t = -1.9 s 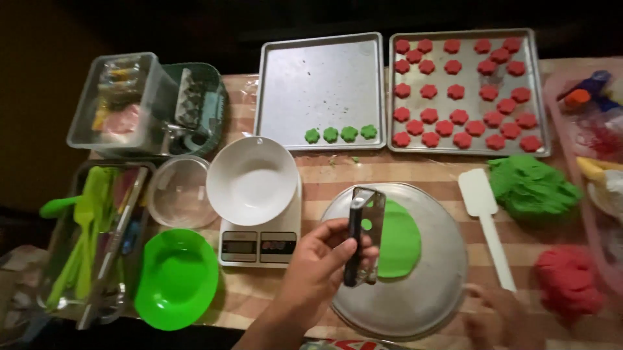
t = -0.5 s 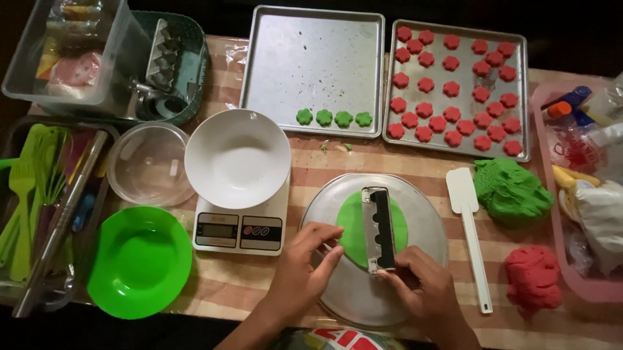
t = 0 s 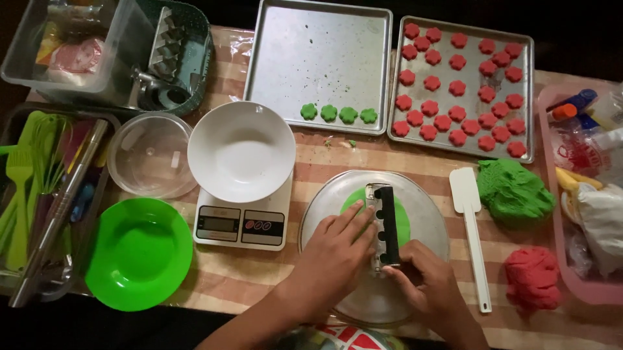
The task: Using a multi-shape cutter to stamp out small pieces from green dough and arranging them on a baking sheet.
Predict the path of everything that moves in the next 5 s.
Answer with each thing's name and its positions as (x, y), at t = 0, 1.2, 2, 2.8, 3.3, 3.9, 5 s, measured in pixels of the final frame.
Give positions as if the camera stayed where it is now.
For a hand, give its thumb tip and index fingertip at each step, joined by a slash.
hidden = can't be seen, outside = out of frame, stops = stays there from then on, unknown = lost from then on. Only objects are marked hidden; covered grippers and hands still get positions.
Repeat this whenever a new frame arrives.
left hand: (370, 250)/(378, 224) (371, 246)/(374, 224) (350, 260)/(373, 222) (369, 243)/(376, 221) (357, 249)/(359, 224) (355, 255)/(352, 216) (354, 255)/(350, 215)
right hand: (385, 268)/(398, 272) (399, 273)/(399, 259) (402, 267)/(401, 262) (398, 268)/(398, 260) (391, 244)/(398, 213) (393, 233)/(391, 210) (391, 228)/(390, 206)

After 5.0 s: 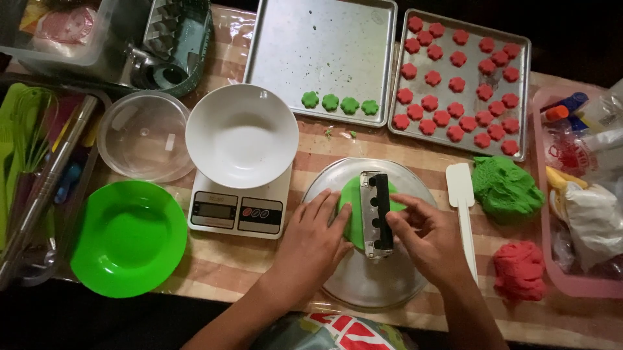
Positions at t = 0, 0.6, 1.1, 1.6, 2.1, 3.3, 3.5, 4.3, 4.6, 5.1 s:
metal multi-shape cutter with black handle: (377, 214) (371, 214) (375, 213) (384, 208) (390, 208) (407, 209) (420, 204) (418, 211) (386, 209) (377, 204)
left hand: (351, 244)/(350, 204) (348, 242)/(349, 204) (346, 240)/(351, 204) (349, 243)/(350, 204) (357, 256)/(360, 222) (359, 253)/(352, 208) (356, 255)/(350, 209) (384, 274)/(373, 215) (392, 255)/(379, 250) (374, 250)/(369, 240)
right hand: (390, 218)/(389, 196) (362, 182)/(364, 164) (376, 188)/(380, 162) (394, 180)/(396, 156) (401, 181)/(403, 157) (426, 184)/(426, 159) (452, 180)/(448, 155) (438, 190)/(443, 168) (395, 190)/(400, 166) (392, 203)/(399, 169)

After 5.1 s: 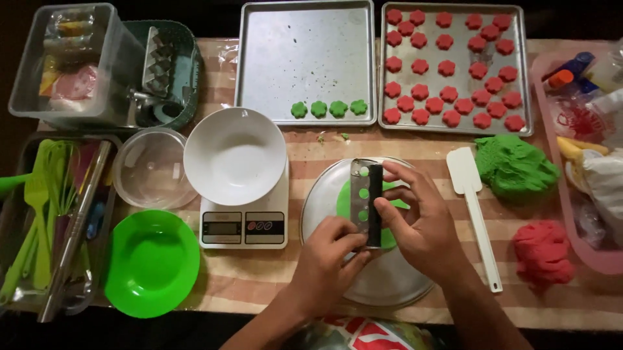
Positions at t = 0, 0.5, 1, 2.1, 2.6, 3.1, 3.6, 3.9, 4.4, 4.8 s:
metal multi-shape cutter with black handle: (366, 204) (311, 197) (300, 189) (305, 194) stops
steel rolling pin: (75, 230) (75, 230) (75, 230) (44, 214) (391, 244) (392, 238) (377, 220) (371, 216) (396, 241) (398, 249)
left hand: (371, 249)/(365, 240) (310, 237)/(306, 227) (303, 229)/(295, 212) (62, 258)/(42, 272) (354, 284)/(357, 255) (370, 275)/(372, 248) (360, 256)/(344, 225) (380, 282)/(344, 221) (387, 341)/(370, 267) (384, 343)/(374, 272)
right hand: (380, 200)/(384, 166) (400, 203)/(408, 165) (414, 209)/(423, 170) (456, 217)/(472, 179) (439, 260)/(452, 226) (397, 226)/(394, 190) (377, 191)/(378, 159) (369, 179)/(368, 150) (410, 235)/(414, 194) (416, 259)/(426, 210)

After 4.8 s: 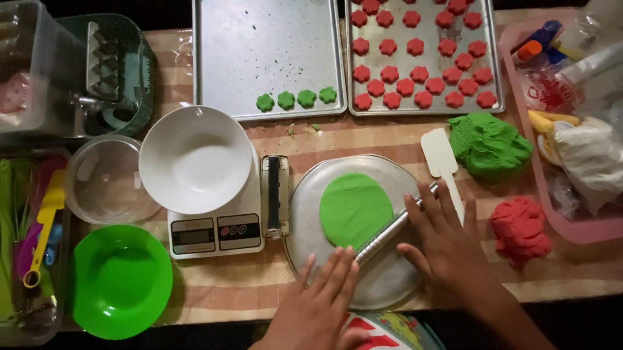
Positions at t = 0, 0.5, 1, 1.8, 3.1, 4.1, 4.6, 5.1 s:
steel rolling pin: (380, 239) (354, 220) (369, 235) (344, 219) (372, 216) (361, 226) (334, 206) (348, 223)
left hand: (372, 336)/(357, 265) (357, 285)/(328, 225) (368, 324)/(349, 255) (370, 317)/(347, 247) (382, 322)/(370, 259) (382, 325)/(378, 268) (309, 286)/(326, 246) (348, 306)/(335, 252)
right hand: (399, 247)/(405, 197) (344, 184)/(348, 145) (379, 215)/(382, 171) (312, 180)/(309, 136) (379, 199)/(369, 161) (370, 191)/(359, 155) (308, 163)/(301, 129) (352, 183)/(342, 147)

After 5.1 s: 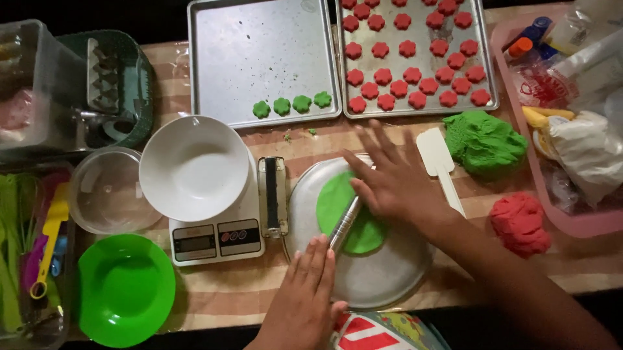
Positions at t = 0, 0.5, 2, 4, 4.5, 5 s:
steel rolling pin: (346, 223) (365, 243) (368, 229) outside outside outside
left hand: (350, 306)/(335, 253) (365, 344)/(351, 281) (373, 327)/(349, 252) (30, 332)/outside (5, 317)/outside (28, 308)/outside
right hand: (349, 183)/(339, 148) (413, 252)/(406, 211) (389, 220)/(388, 175) (449, 249)/(449, 212) (462, 238)/(466, 207) (458, 249)/(464, 214)

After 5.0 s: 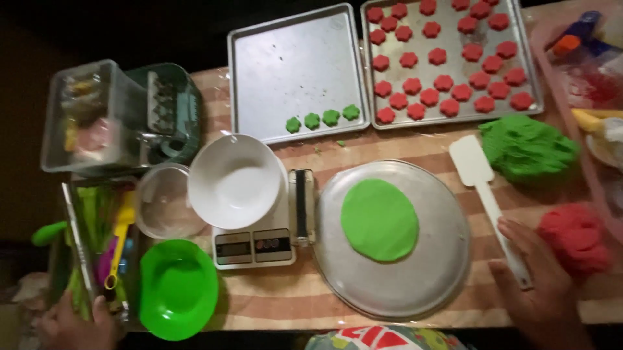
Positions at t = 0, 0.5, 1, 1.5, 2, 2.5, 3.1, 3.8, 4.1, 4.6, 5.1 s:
metal multi-shape cutter with black handle: (302, 207) (302, 206) (338, 209) (378, 221) (379, 217) (376, 217) (378, 218) hidden hidden hidden (365, 209)
left hand: (102, 301)/(70, 291) (314, 242)/(289, 224) (363, 262)/(343, 270) (398, 263)/(385, 277) (375, 274)/(361, 247) (379, 268)/(367, 239) (383, 264)/(383, 243) (372, 268)/(372, 273) (367, 271)/(368, 273) (376, 268)/(370, 271) (383, 270)/(384, 245)
right hand: (496, 265)/(502, 227) (485, 261)/(491, 223) (419, 231)/(407, 207) (372, 194)/(365, 202) (369, 187)/(370, 205) (365, 188)/(371, 205) (364, 194)/(378, 185) (340, 188)/(349, 168) (340, 187)/(345, 169) (340, 184)/(346, 180) (365, 191)/(369, 164)

